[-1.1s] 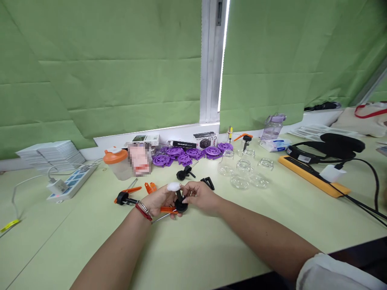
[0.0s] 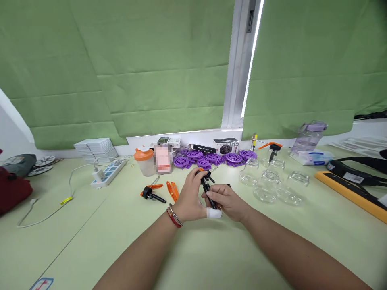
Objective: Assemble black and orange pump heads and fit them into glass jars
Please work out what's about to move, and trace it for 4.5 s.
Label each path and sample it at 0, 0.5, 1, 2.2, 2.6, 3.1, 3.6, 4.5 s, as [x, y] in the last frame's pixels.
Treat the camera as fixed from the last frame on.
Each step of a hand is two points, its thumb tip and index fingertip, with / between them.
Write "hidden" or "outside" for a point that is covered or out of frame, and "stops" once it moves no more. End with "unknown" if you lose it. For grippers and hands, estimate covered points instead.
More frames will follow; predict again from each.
black pump head with orange lever: [204, 179] [203, 179] [160, 187] [166, 196] [161, 190] stops
black pump head with metal spout: [209, 173] [209, 173] [209, 173] [207, 174] [211, 176] [213, 174] [193, 177] [174, 179]
orange plastic lever: [175, 189] [175, 189] [175, 189] [175, 189] [175, 189] [188, 193] [194, 185] [204, 172]
left hand: [218, 213]/[208, 171] [202, 188]/[204, 177] [156, 180]/[156, 179] [162, 189]/[159, 186] [178, 183]/[178, 181] [181, 180]/[182, 177] [194, 175]/[194, 175] [178, 174]/[176, 170]
right hand: [207, 192]/[205, 201] [208, 194]/[204, 193] [205, 196]/[202, 191] [217, 187]/[214, 191] [220, 185]/[219, 190] [218, 179]/[215, 181] [200, 186]/[194, 189] [207, 182]/[208, 177]

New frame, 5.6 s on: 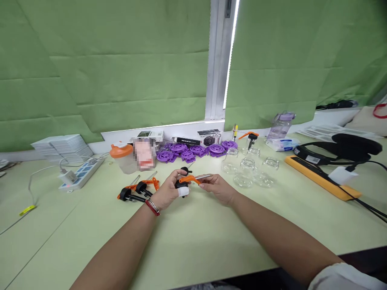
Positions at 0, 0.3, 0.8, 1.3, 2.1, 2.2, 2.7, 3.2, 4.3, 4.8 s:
black pump head with metal spout: [181, 184] [182, 188] [171, 178] [171, 179] [171, 179] [171, 179] [173, 180] [185, 189] [185, 187] [187, 186]
orange plastic lever: [190, 179] [187, 182] [178, 173] [176, 174] [176, 173] [176, 174] [179, 176] [192, 185] hidden hidden
thin metal spring: [182, 191] [182, 191] [182, 191] [182, 189] [186, 189] [187, 189] [188, 185] [189, 173] hidden hidden
left hand: [190, 190]/[187, 175] [184, 176]/[188, 176] [172, 169]/[173, 167] [170, 169]/[171, 168] [170, 170]/[171, 170] [171, 170]/[171, 170] [173, 170]/[175, 170] [185, 176]/[190, 177] [186, 179]/[193, 176] [193, 188]/[193, 179]
right hand: [200, 186]/[194, 179] [198, 190]/[191, 182] [188, 195]/[188, 194] [187, 194]/[189, 194] [191, 195]/[193, 195] [190, 195]/[193, 195] [195, 188]/[193, 188] [190, 171]/[193, 166] [187, 193]/[180, 186] [186, 191]/[184, 185]

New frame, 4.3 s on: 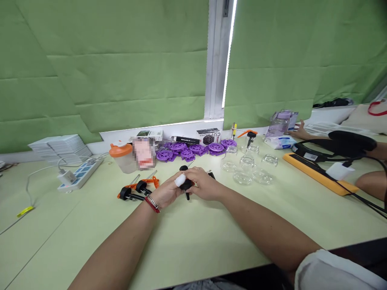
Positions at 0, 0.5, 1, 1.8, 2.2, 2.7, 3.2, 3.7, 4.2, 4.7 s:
black pump head with metal spout: [186, 184] [188, 183] [177, 179] [176, 178] [176, 175] [174, 176] [175, 171] [175, 167] [180, 168] [181, 170]
orange plastic lever: hidden hidden [182, 167] [181, 167] [179, 166] [180, 166] [179, 166] [172, 165] hidden hidden
left hand: [186, 177]/[193, 173] [193, 185]/[193, 177] [182, 172]/[180, 172] [180, 170]/[179, 172] [186, 183]/[181, 171] [186, 182]/[180, 168] [184, 182]/[176, 166] [180, 175]/[176, 157] [190, 193]/[179, 158] [193, 193]/[182, 161]

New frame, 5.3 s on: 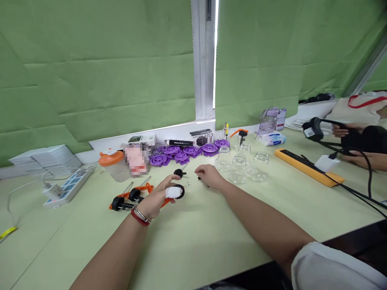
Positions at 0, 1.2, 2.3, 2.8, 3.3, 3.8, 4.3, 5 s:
black pump head with metal spout: [178, 191] [181, 205] stops
orange plastic lever: [167, 201] [167, 211] stops
left hand: [180, 190]/[181, 179] [179, 189]/[188, 193] [182, 190]/[187, 197] stops
right hand: [197, 175]/[194, 174] [185, 190]/[182, 189] [182, 204]/[183, 196] stops

